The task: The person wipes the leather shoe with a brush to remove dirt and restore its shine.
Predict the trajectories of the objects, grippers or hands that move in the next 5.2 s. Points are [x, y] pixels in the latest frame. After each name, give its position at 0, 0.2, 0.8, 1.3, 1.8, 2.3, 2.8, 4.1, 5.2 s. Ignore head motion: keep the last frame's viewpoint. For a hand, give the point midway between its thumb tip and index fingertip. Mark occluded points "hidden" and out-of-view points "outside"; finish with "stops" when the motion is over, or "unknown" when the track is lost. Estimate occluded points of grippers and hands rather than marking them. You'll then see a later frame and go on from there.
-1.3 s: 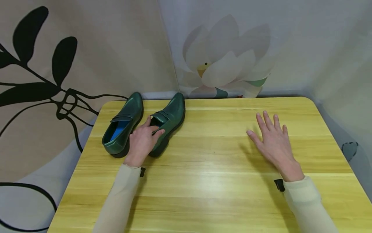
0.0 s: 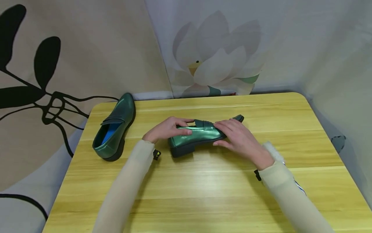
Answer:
green leather loafer: [206, 133] [205, 131] [206, 134] [208, 135] [208, 134] [207, 134] [208, 135] [221, 131] [222, 128]
white and blue shoe brush: [283, 163] [283, 163] [283, 163] [283, 163] [283, 163] [282, 165] [284, 160] [245, 132] [223, 136]
left hand: [188, 134] [187, 127] [185, 128] [185, 128] [184, 127] [184, 127] [185, 128] [197, 126] [194, 125]
right hand: [210, 134] [209, 132] [210, 136] [237, 127] [265, 142] [270, 158] [273, 152] [237, 125] [209, 136]

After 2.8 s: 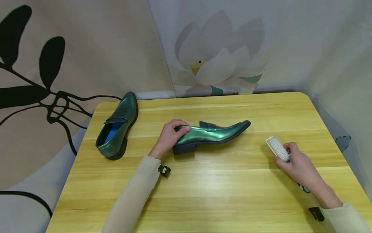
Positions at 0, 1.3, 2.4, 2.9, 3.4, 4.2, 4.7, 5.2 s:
green leather loafer: [210, 135] [223, 130] stops
white and blue shoe brush: [287, 160] [248, 132] [226, 135] [226, 137] [221, 136] [221, 147] [235, 142] [248, 139]
left hand: [187, 128] [200, 125] stops
right hand: [276, 152] [239, 125] [211, 136] [209, 139] [204, 135] [202, 147] [215, 144] [229, 140]

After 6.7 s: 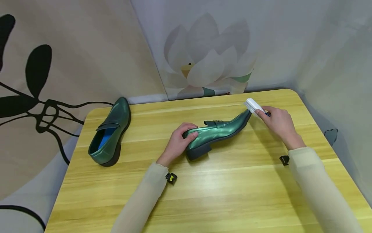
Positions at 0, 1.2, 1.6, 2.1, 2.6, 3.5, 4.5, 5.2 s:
green leather loafer: [218, 132] [217, 133] [218, 133] [211, 127] stops
white and blue shoe brush: [263, 113] [254, 131] [257, 125] [239, 134] [238, 132] [244, 126] [251, 110] [251, 122]
right hand: [255, 109] [245, 127] [248, 120] [231, 129] [230, 127] [235, 123] [242, 107] [243, 117]

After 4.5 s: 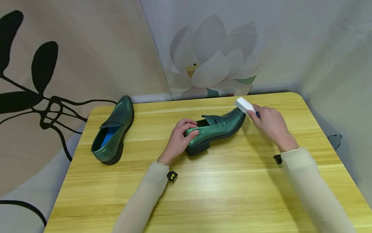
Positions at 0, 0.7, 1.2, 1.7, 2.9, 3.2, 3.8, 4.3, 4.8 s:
white and blue shoe brush: [255, 113] [255, 124] [254, 113] [256, 122] [255, 128] [245, 135] [256, 131] [234, 138] [253, 129]
right hand: [246, 109] [248, 119] [250, 109] [248, 118] [246, 125] [237, 132] [247, 127] [227, 134] [243, 125]

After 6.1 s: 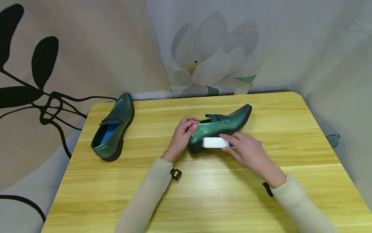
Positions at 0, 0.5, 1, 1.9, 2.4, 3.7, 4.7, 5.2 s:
white and blue shoe brush: [229, 143] [225, 144] [224, 144] [235, 142] [237, 141] [243, 140] [221, 137] [229, 135]
right hand: [217, 144] [214, 145] [214, 145] [223, 143] [225, 141] [229, 140] [212, 135] [220, 132]

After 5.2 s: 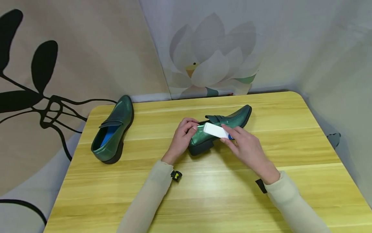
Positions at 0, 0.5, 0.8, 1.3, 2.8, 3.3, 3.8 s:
white and blue shoe brush: [228, 135] [244, 134] [253, 131] [256, 130] [258, 136] [263, 126] [264, 122]
right hand: [220, 133] [234, 129] [243, 126] [246, 127] [247, 134] [254, 120] [255, 116]

